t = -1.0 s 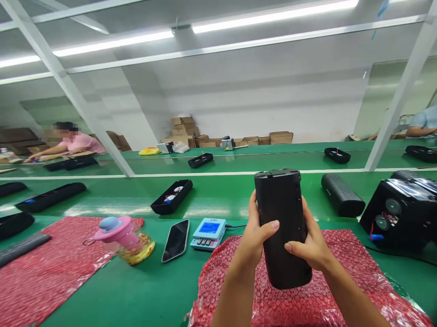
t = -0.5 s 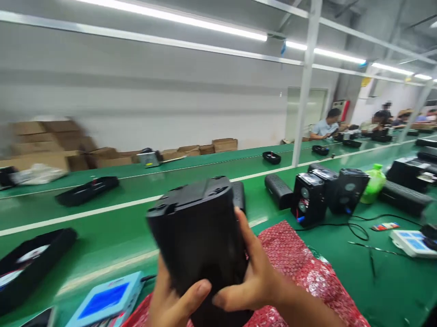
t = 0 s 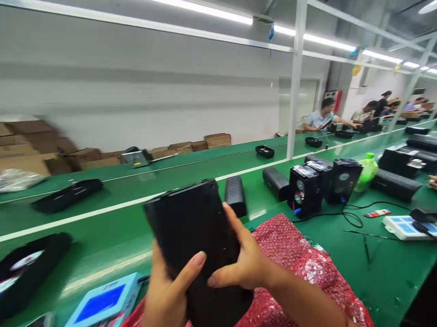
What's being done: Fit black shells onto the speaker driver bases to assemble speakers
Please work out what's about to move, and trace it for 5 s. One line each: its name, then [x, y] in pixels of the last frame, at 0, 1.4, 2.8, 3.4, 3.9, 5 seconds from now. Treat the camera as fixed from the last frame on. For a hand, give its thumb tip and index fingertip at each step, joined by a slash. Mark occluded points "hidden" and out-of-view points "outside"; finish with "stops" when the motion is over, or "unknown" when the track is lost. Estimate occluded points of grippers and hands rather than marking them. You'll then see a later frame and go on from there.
assembled black speaker: [198, 250] [214, 253] [216, 255] [216, 251] [211, 252] [213, 208]
left hand: [208, 239]/[182, 221] [211, 243]/[181, 217] [209, 245]/[180, 219] [221, 258]/[183, 218] [213, 275]/[178, 220] [215, 229]/[164, 213]
right hand: [208, 298]/[220, 206] [215, 268]/[228, 207] [215, 268]/[226, 208] [215, 262]/[231, 205] [216, 282]/[235, 209] [235, 223]/[231, 229]

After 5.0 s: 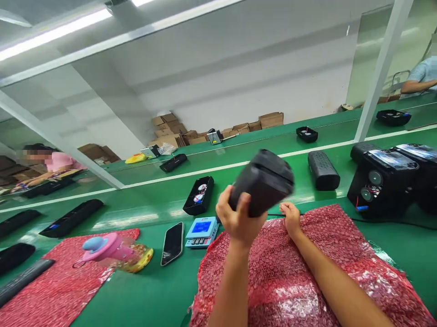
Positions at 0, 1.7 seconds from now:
assembled black speaker: [262, 184] [265, 212]
left hand: [263, 203]/[226, 181] outside
right hand: [280, 200]/[276, 205] outside

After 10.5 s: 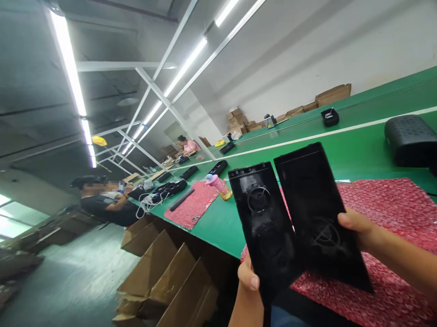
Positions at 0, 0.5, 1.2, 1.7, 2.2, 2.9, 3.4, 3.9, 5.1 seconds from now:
black speaker driver base: hidden hidden hidden hidden [291, 242] [291, 242] [279, 225] [275, 219] [315, 230]
black patterned speaker shell: hidden [261, 240] [262, 239] [258, 236] [255, 234] [263, 218] [262, 229] stops
black patterned speaker shell: [320, 213] [321, 218] [322, 224] [322, 224] [319, 217] [328, 214] [311, 221] stops

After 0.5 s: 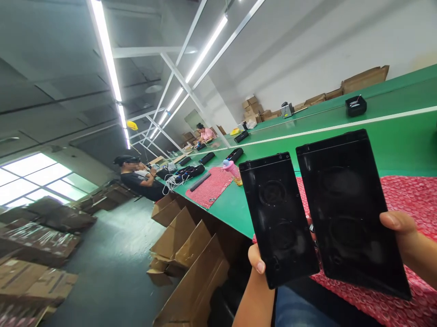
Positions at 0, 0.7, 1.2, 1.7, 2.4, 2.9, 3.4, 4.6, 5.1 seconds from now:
black speaker driver base: hidden hidden hidden [308, 226] [308, 226] [296, 210] [291, 204] [334, 218] [354, 221]
black patterned speaker shell: [279, 220] [278, 220] [274, 217] [271, 215] [276, 204] [275, 215] stops
black patterned speaker shell: [346, 205] [346, 212] [345, 212] [342, 205] [348, 206] [329, 210] stops
left hand: [262, 274]/[304, 228] [259, 269]/[296, 239] unknown

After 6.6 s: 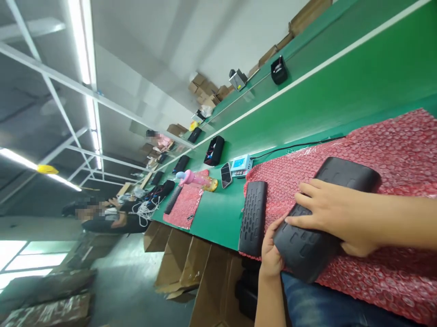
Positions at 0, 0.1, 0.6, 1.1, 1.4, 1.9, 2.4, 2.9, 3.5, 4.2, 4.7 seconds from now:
left hand: [281, 241]/[280, 219] [281, 242]/[281, 219] [279, 255]/[283, 222] [282, 252]/[284, 221] [280, 256]/[283, 221] stops
right hand: [339, 241]/[288, 220] [340, 246]/[285, 220] [337, 244]/[289, 228] [341, 251]/[292, 227] [339, 247]/[290, 221] [339, 249]/[295, 220] stops

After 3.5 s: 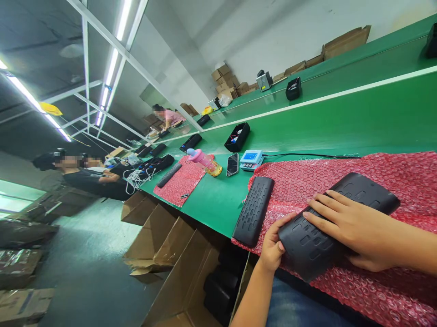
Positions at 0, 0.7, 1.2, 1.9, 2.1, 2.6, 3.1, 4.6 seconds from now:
black speaker driver base: [326, 262] [326, 262] [326, 261] [326, 260] [326, 260] [325, 259] [324, 259] [314, 232]
black patterned speaker shell: [338, 225] [338, 225] [337, 225] [337, 224] [338, 224] [337, 223] [336, 223] [312, 212]
left hand: [283, 248]/[291, 218] [284, 248]/[290, 218] [283, 247]/[290, 217] [283, 247]/[290, 217] [283, 248]/[290, 217] [283, 247]/[290, 217] [282, 244]/[289, 216] [300, 250]/[300, 236]
right hand: [339, 253]/[305, 217] [338, 254]/[305, 217] [336, 252]/[304, 217] [337, 254]/[304, 216] [337, 255]/[304, 217] [338, 254]/[304, 217] [337, 251]/[302, 215] [327, 238]/[288, 204]

